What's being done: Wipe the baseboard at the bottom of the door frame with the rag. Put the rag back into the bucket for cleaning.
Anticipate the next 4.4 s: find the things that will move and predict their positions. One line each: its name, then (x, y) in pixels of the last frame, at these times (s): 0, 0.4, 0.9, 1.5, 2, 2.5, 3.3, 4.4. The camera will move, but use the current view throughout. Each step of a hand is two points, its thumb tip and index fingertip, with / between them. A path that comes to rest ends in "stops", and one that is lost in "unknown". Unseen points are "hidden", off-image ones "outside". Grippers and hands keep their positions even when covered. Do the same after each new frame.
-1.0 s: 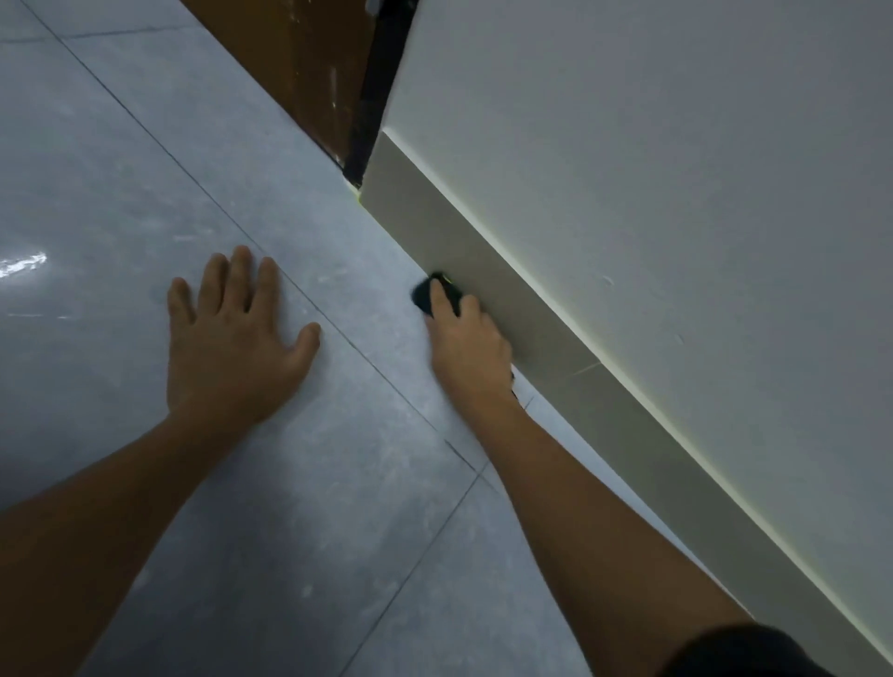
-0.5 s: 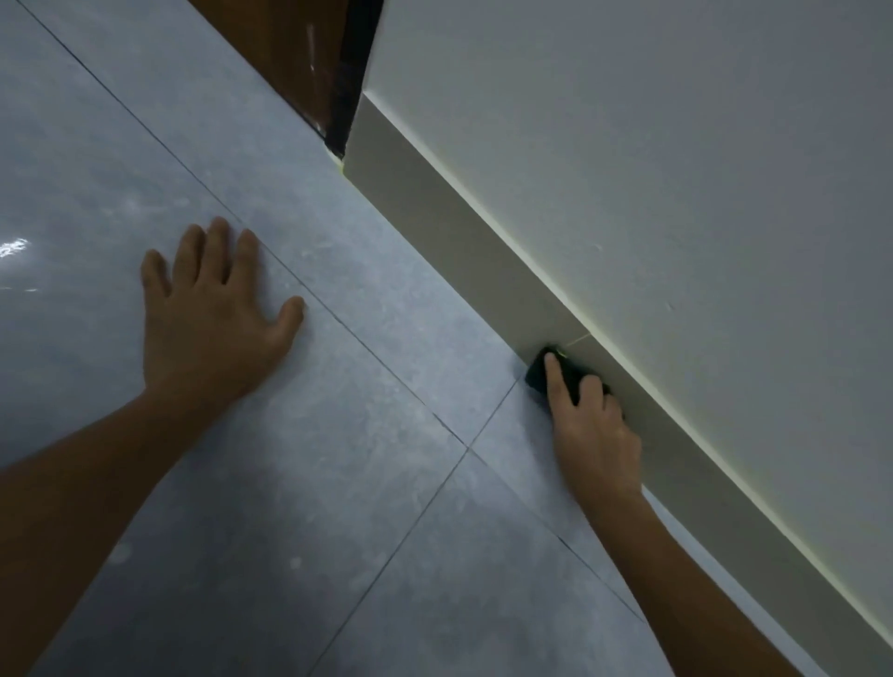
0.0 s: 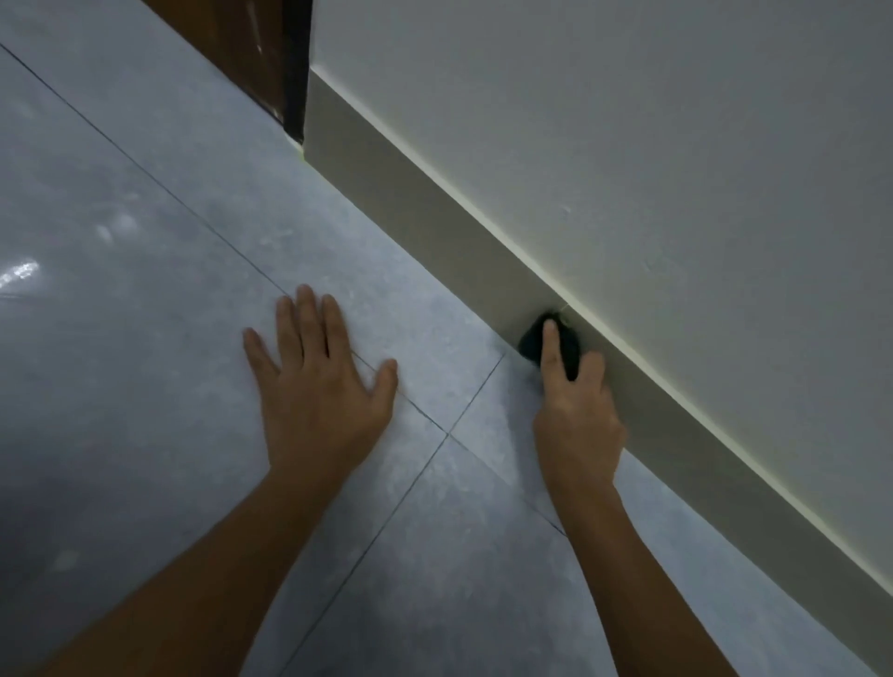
dark green rag: (553, 343) (521, 367) (604, 434) (482, 348) (758, 578) (785, 607) hidden hidden
left hand: (387, 358)/(321, 297) (386, 370)/(320, 313) (396, 363)/(329, 303) (387, 373)/(340, 318) (590, 500)/(553, 419) (617, 535)/(578, 443) unknown
right hand: (565, 402)/(556, 332) (543, 419)/(526, 357) (603, 462)/(599, 415) (483, 370)/(484, 332) (760, 601)/(761, 570) (783, 629)/(782, 589) unknown

